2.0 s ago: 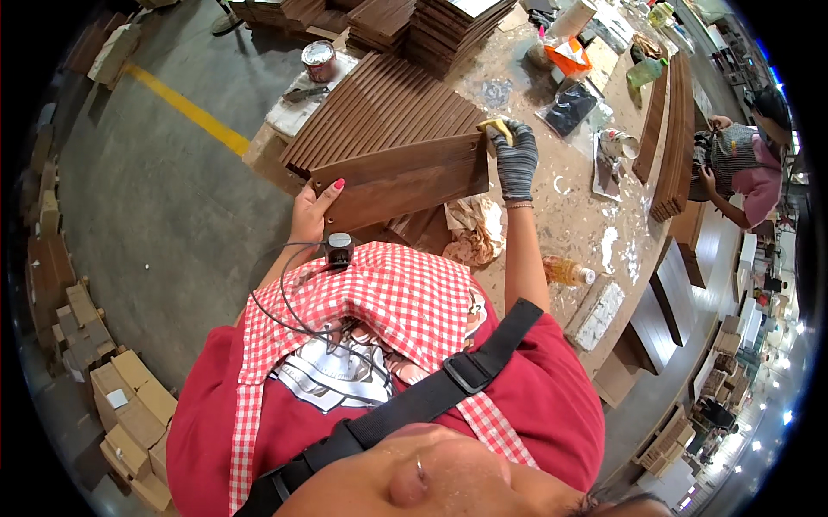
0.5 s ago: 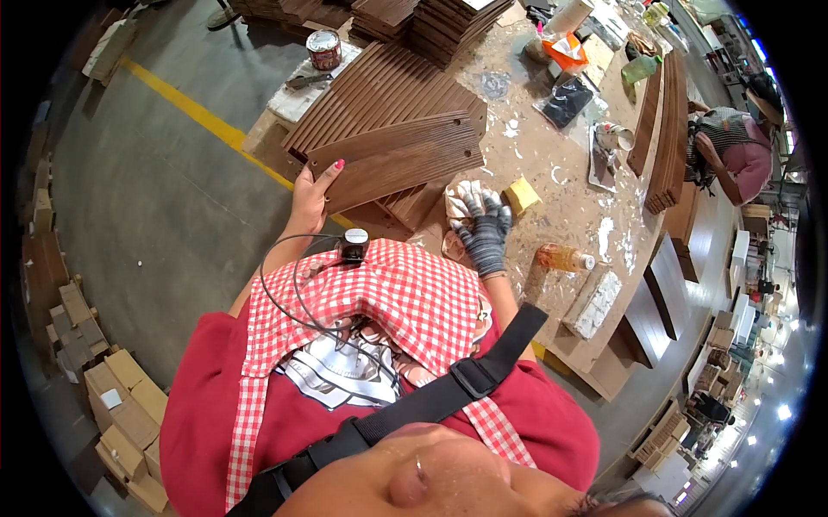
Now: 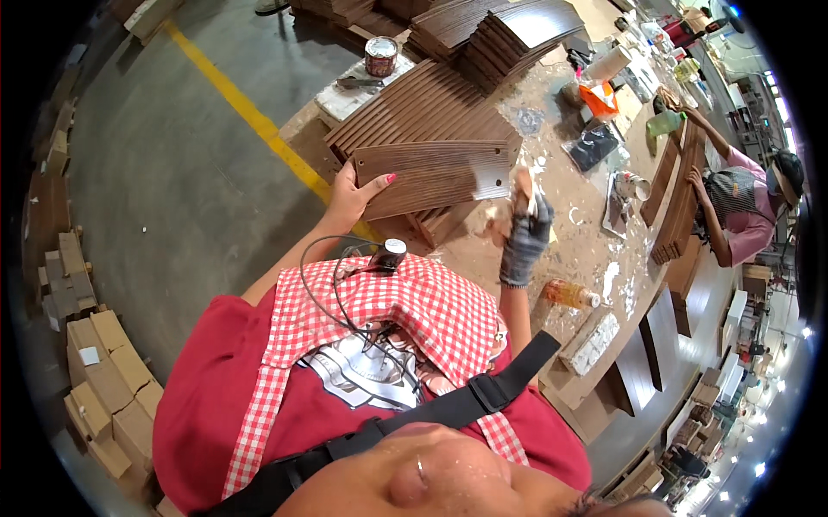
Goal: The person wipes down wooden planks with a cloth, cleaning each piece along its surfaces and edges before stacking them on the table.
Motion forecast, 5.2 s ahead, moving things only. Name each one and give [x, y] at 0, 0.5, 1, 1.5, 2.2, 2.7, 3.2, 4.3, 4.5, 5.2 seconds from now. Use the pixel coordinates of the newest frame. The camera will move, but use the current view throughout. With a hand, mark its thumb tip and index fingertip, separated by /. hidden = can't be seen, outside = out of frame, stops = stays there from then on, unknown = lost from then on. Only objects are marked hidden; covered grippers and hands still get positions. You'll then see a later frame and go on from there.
brown wooden plank with drilled holes: [431, 177] [444, 183] [427, 188] [421, 183] [426, 185] [438, 163] [439, 160] [425, 159] [418, 162] [422, 153]
stained white cloth: [510, 207] [388, 159] [436, 140] [480, 129] [500, 137] [550, 125] [558, 118] [551, 142] [414, 152] [540, 135]
left hand: [389, 177]/[380, 157] [367, 176]/[370, 159] [371, 169]/[377, 158] [362, 164]/[365, 154] [357, 173]/[353, 164] [388, 173]/[374, 146] [383, 180]/[372, 164] [373, 166]/[362, 152] [369, 164]/[358, 152] [340, 132]/[353, 133]
right hand: [516, 208]/[531, 196] [378, 195]/[385, 151] [439, 157]/[446, 139] [482, 154]/[490, 135] [499, 151]/[503, 142] [551, 132]/[549, 127] [552, 128]/[556, 120] [548, 150]/[548, 142] [424, 172]/[421, 144] [541, 137]/[538, 129]

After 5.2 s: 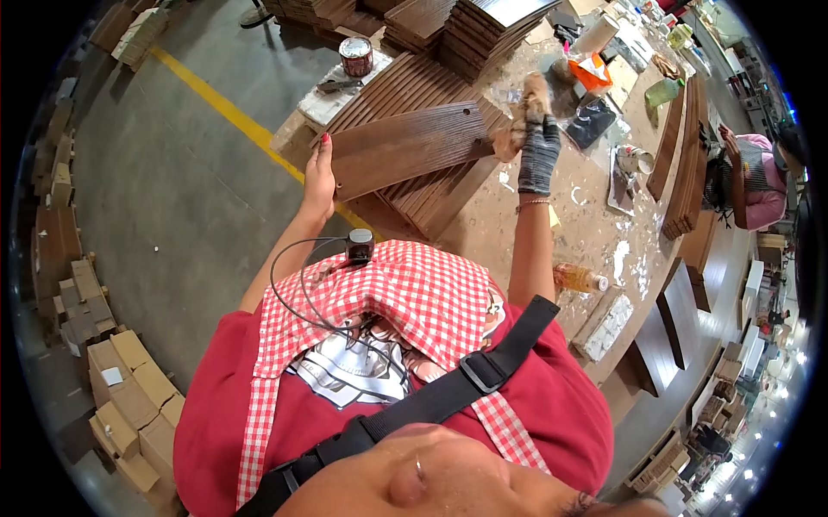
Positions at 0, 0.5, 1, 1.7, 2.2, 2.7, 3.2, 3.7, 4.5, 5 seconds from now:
brown wooden plank with drilled holes: [408, 147] [410, 140] [412, 157] [435, 162] [452, 161] [454, 159] [459, 164] [447, 164] [438, 165] [436, 157]
stained white cloth: [524, 114] [385, 179] [484, 145] [430, 192] [423, 207] [422, 214] [450, 221] [443, 198] [455, 181] [401, 212]
left hand: [323, 137]/[338, 136] [352, 141]/[351, 130] [367, 174]/[362, 177] [395, 184]/[392, 191] [410, 184]/[406, 185] [417, 183]/[412, 193] [421, 186]/[422, 190] [411, 187]/[412, 193] [398, 189]/[397, 198] [390, 186]/[391, 201]
right hand: [528, 115]/[524, 108] [396, 197]/[382, 178] [483, 162]/[490, 156] [441, 202]/[446, 191] [434, 224]/[439, 214] [429, 229]/[437, 221] [452, 233]/[462, 224] [449, 209]/[454, 199] [457, 188]/[466, 185] [407, 235]/[410, 217]

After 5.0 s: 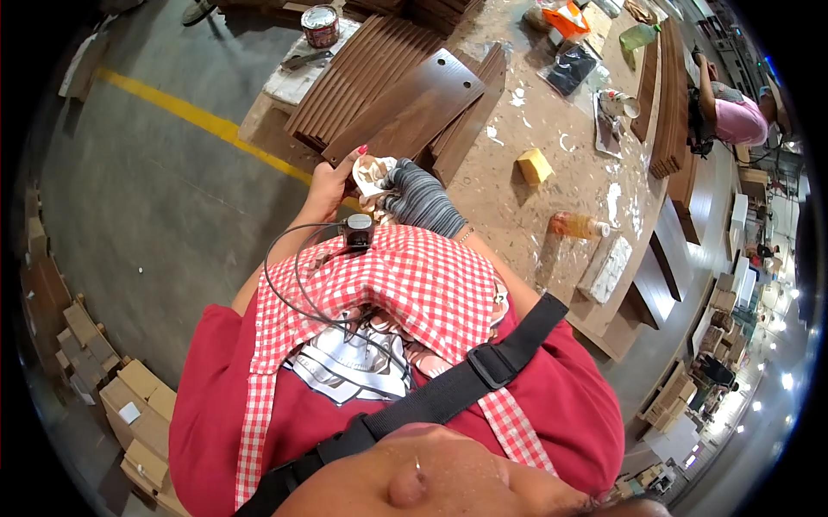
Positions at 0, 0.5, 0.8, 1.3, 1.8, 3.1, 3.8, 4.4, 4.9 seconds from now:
brown wooden plank with drilled holes: [405, 114] [388, 78] [402, 120] [392, 126] [381, 122] outside stops
stained white cloth: [375, 178] [552, 125] [555, 111] [463, 79] [522, 130] [494, 159] stops
left hand: [359, 152]/[362, 168] [343, 141]/[341, 130] [353, 172]/[374, 150] [290, 175]/[293, 162] [309, 149]/[315, 144] outside [191, 460]/[183, 447] [189, 494]/[198, 496] [204, 486]/[207, 473]
right hand: [384, 201]/[385, 181] [573, 138]/[564, 128] [579, 120]/[571, 105] [476, 92]/[477, 83] [543, 134]/[540, 128] [517, 140]/[517, 126] [330, 453]/[298, 425] [275, 454]/[268, 433] [286, 468]/[288, 451]

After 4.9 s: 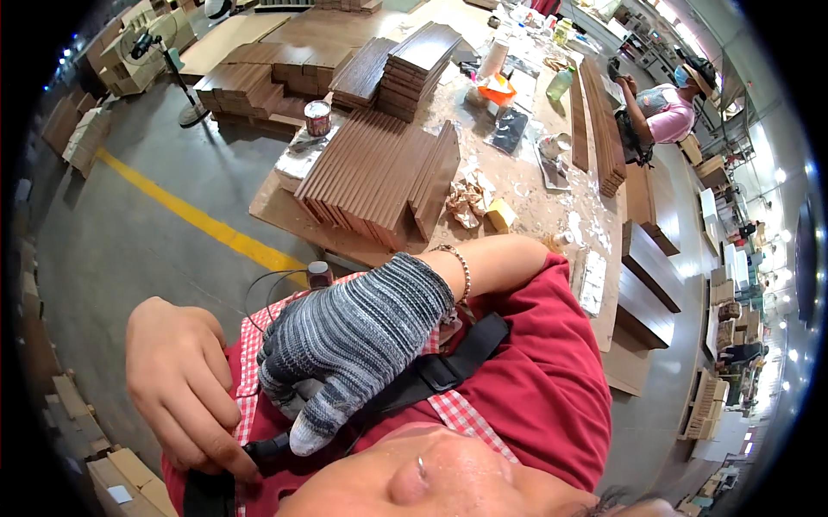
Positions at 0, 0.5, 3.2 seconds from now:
left hand: [201, 458]/[209, 453] [376, 443]/[359, 439] unknown
right hand: [331, 424]/[328, 429] [468, 393]/[451, 406] unknown

